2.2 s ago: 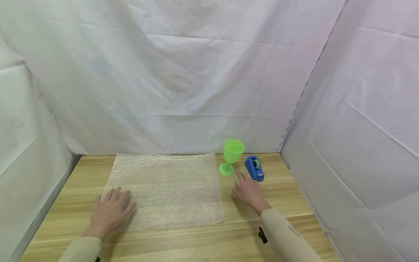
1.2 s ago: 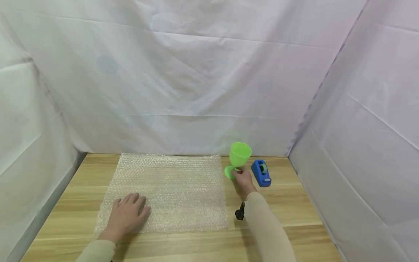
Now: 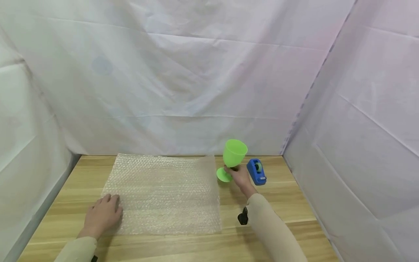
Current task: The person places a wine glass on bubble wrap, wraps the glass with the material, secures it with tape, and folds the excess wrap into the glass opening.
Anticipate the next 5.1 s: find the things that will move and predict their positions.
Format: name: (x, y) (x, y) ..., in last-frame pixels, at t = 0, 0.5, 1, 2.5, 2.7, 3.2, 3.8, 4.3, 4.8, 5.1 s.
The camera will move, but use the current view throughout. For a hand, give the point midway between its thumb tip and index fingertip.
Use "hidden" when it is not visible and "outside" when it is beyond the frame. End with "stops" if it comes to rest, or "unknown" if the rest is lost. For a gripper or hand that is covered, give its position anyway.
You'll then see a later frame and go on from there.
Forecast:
green plastic wine glass: (232, 160) (210, 165) (190, 181) (144, 201) (144, 201) (142, 203) (145, 204) stops
clear bubble wrap sheet: (163, 192) (164, 194) (178, 195) (186, 197) stops
left hand: (116, 204) (110, 203) (125, 205) (128, 201) (127, 202) (129, 205) (132, 203) (138, 197) (139, 194) (141, 193)
right hand: (226, 168) (204, 174) (186, 194) (141, 221) (140, 221) (138, 224) (141, 225) (142, 225) (151, 199) (149, 197)

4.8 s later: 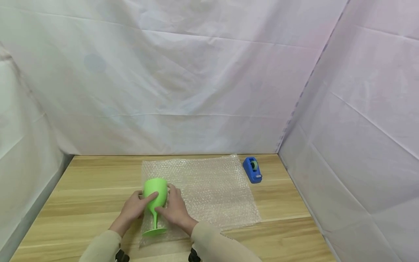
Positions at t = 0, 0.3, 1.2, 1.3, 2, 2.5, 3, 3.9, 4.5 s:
green plastic wine glass: (156, 204) (156, 204) (162, 201) stops
left hand: (147, 195) (149, 193) (149, 189) (150, 188) (153, 186) (158, 184) (159, 183) (156, 188) (157, 188)
right hand: (159, 199) (157, 197) (164, 192) (165, 192) (167, 189) stops

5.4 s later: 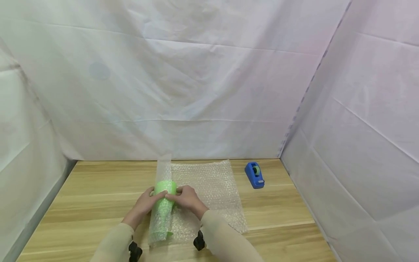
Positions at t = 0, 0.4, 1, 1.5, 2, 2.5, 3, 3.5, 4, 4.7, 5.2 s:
right hand: (168, 197) (169, 197) (171, 196) (170, 199) (175, 196) (174, 196) (176, 196) (178, 195) (176, 193) (176, 194) (173, 196)

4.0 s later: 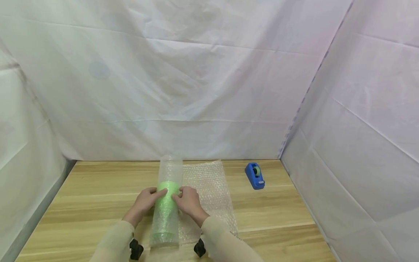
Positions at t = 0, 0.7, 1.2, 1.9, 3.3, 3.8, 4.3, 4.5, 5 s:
clear bubble wrap sheet: (185, 202) (183, 202) (183, 201) (181, 202) (181, 199) (181, 199) (176, 205) stops
right hand: (175, 194) (176, 195) (172, 197) (174, 195) (176, 190) (178, 189) (172, 198) (170, 198) (169, 200)

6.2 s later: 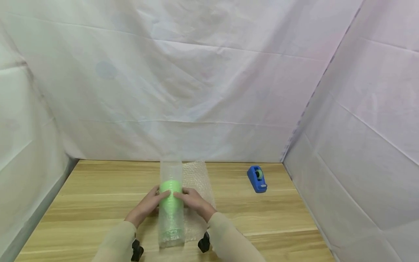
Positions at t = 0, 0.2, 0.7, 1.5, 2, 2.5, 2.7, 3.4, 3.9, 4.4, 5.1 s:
right hand: (174, 194) (173, 196) (178, 195) (179, 197) (182, 194) (180, 195) (179, 196) (181, 192) (183, 192) (186, 193) (183, 191)

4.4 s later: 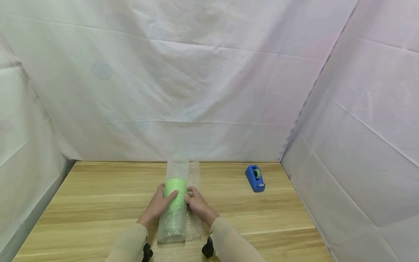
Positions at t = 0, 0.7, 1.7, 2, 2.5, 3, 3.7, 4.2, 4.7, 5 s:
right hand: (184, 193) (181, 191) (184, 192) (186, 190) (189, 189) (187, 189) (189, 189) (187, 188) (186, 185) (187, 182)

